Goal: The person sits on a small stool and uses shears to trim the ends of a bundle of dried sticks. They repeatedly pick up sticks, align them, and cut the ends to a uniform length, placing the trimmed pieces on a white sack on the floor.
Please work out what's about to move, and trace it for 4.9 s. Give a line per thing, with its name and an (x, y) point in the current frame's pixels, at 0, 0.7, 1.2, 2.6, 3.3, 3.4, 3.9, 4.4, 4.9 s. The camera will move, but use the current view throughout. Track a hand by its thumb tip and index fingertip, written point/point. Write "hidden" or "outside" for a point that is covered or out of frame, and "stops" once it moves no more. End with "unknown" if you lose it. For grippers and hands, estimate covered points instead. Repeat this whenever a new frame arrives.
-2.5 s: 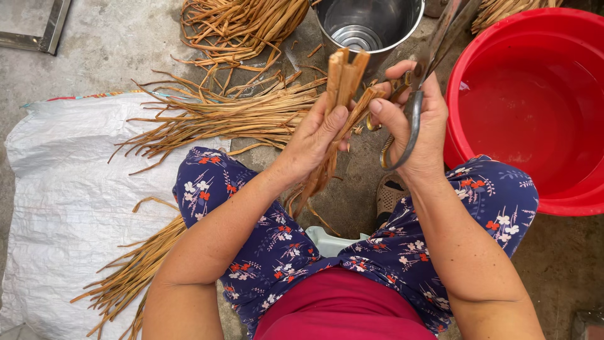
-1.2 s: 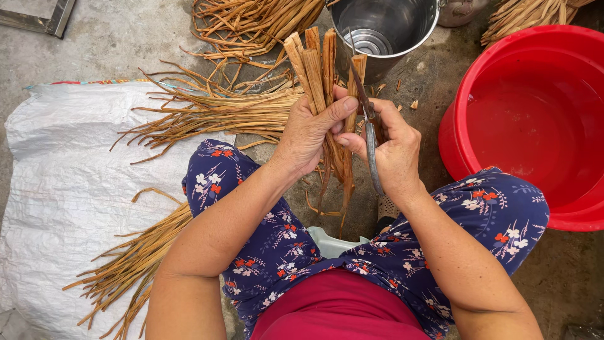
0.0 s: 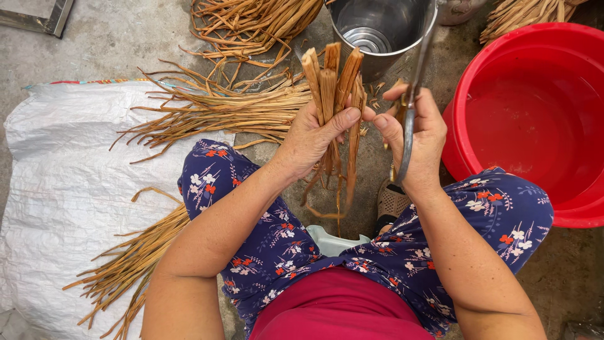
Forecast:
large metal shears: (412, 98) (422, 123) (361, 131) (359, 134) (368, 121) (352, 127) (326, 133) (329, 135) (346, 127)
bundle of dried sticks: (335, 113) (344, 153) (307, 139) (319, 143) (308, 138) (301, 134) (294, 135) (300, 137) (297, 131)
left hand: (351, 113)/(358, 108) (353, 154)/(366, 147) (313, 126)/(324, 123) (335, 150)/(337, 126) (323, 139)/(326, 129) (316, 131)/(319, 121) (304, 128)/(309, 118) (309, 128)/(315, 120) (307, 125)/(315, 116)
right hand: (374, 114)/(388, 98) (377, 138)/(397, 116) (325, 151)/(347, 120) (322, 144)/(341, 127) (329, 138)/(349, 117) (318, 143)/(341, 116) (300, 157)/(326, 123) (303, 160)/(328, 133) (316, 140)/(333, 127)

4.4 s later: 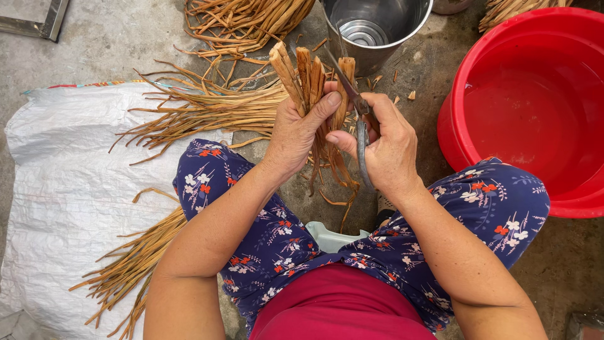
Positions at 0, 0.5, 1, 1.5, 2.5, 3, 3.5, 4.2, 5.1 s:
large metal shears: (360, 106) (382, 93) (401, 108) (413, 90) (385, 90) (352, 102) (385, 94) (397, 86) (408, 86)
bundle of dried sticks: (321, 111) (316, 104) (342, 123) (341, 121) (315, 112) (316, 109) (318, 105) (336, 116) (327, 115)
left hand: (333, 99)/(338, 89) (330, 94)/(338, 84) (359, 125)/(353, 91) (348, 122)/(355, 93) (334, 103)/(333, 89) (334, 99)/(334, 89) (329, 91)/(339, 84) (363, 133)/(347, 78) (344, 114)/(346, 99)
right hand: (328, 139)/(358, 104) (344, 112)/(364, 95) (357, 117)/(378, 95) (368, 108)/(386, 83) (343, 113)/(368, 81) (323, 125)/(345, 98) (344, 105)/(363, 90) (353, 107)/(369, 82) (352, 105)/(379, 77)

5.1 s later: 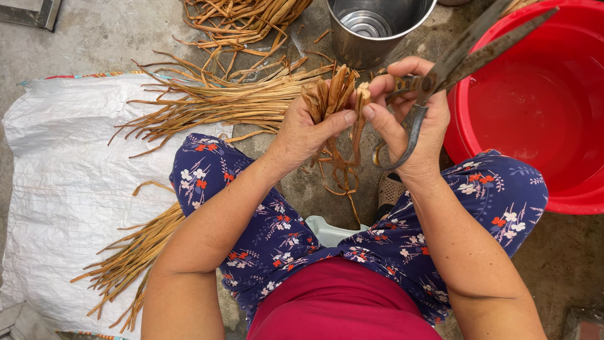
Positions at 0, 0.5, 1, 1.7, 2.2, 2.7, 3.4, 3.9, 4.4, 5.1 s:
large metal shears: (429, 85) (435, 68) (409, 85) (391, 96) (351, 100) (347, 102) (344, 99) (349, 101) (351, 91) (495, 131)
bundle of dried sticks: (335, 115) (339, 119) (322, 113) (319, 110) (313, 105) (313, 107) (307, 104) (313, 104) (309, 94) (397, 139)
left hand: (353, 114)/(356, 97) (355, 118)/(359, 105) (341, 105)/(340, 90) (330, 98)/(333, 79) (325, 89)/(325, 77) (324, 89)/(326, 82) (320, 89)/(320, 83) (325, 90)/(328, 83) (313, 76)/(327, 71) (390, 193)/(388, 178)
right hand: (363, 105)/(395, 74) (378, 98)/(397, 66) (359, 108)/(381, 76) (347, 115)/(370, 85) (324, 131)/(354, 89) (330, 125)/(347, 97) (316, 130)/(342, 97) (326, 126)/(343, 103) (321, 132)/(342, 86) (470, 81)/(466, 94)

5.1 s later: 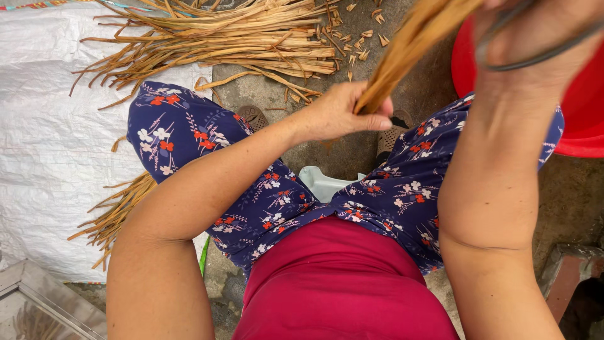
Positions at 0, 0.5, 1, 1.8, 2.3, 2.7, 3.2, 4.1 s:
large metal shears: (533, 33) outside outside (291, 33) (281, 37) (284, 32) (291, 64) (316, 69)
bundle of dried sticks: (401, 57) (292, 53) outside outside outside outside outside outside
left hand: (389, 128)/(387, 111) (277, 3)/(292, 39) outside outside outside outside outside outside

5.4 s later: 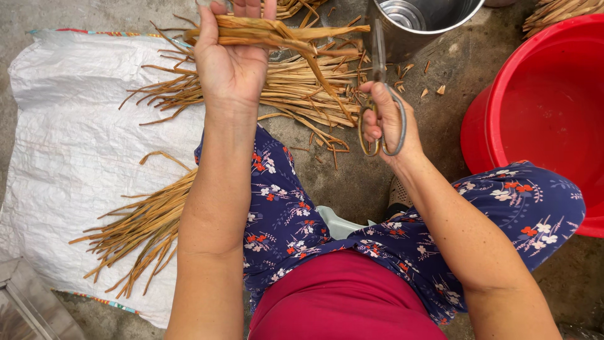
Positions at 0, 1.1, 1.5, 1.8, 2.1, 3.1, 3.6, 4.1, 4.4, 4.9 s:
large metal shears: (379, 83) (406, 71) (411, 69) (359, 109) (392, 107) (437, 95) (468, 120) (502, 149) (493, 102) (496, 110)
bundle of dried sticks: (250, 32) (321, 96) (345, 146) (363, 165) (399, 112) hidden hidden (171, 205) (175, 204) hidden
left hand: (196, 8)/(216, 9) (328, 63)/(332, 77) (362, 131)/(360, 140) (380, 162)/(371, 169) (364, 97)/(389, 105) unknown
right hand: (379, 86)/(364, 91) (386, 83)/(385, 79) (382, 95)/(399, 83) (352, 129)/(360, 103) (386, 133)/(390, 99) (412, 117)/(430, 77) unknown

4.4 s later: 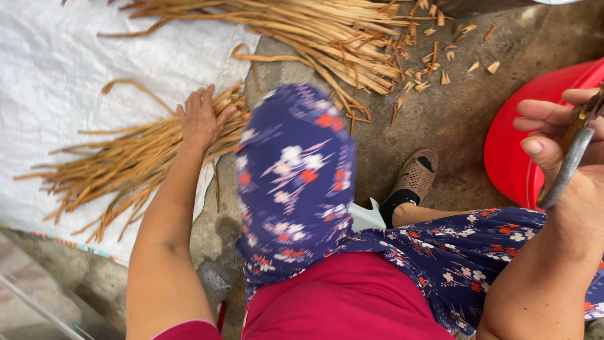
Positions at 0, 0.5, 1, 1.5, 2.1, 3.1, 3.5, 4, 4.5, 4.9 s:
large metal shears: (583, 127) (591, 145) (590, 145) (593, 148) (519, 96) (490, 125) (527, 118) outside outside outside
bundle of dried sticks: hidden hidden (288, 39) (311, 17) outside (514, 75) (484, 52) (512, 140) (520, 152) (526, 151)
left hand: (241, 103)/(216, 74) (296, 43)/(306, 18) (286, 49)/(291, 30) (307, 36)/(304, 6) (413, 17)/outside outside (551, 28)/outside (530, 161)/(544, 124) (544, 162)/(543, 138) (552, 159)/(552, 144)
right hand: (523, 140)/(564, 111) (523, 168)/(573, 133) (525, 169)/(577, 125) (532, 170)/(582, 130) (502, 110)/(486, 91) (441, 153)/(457, 113) (479, 128)/(511, 105) (592, 160)/outside (603, 165)/outside (598, 157)/outside

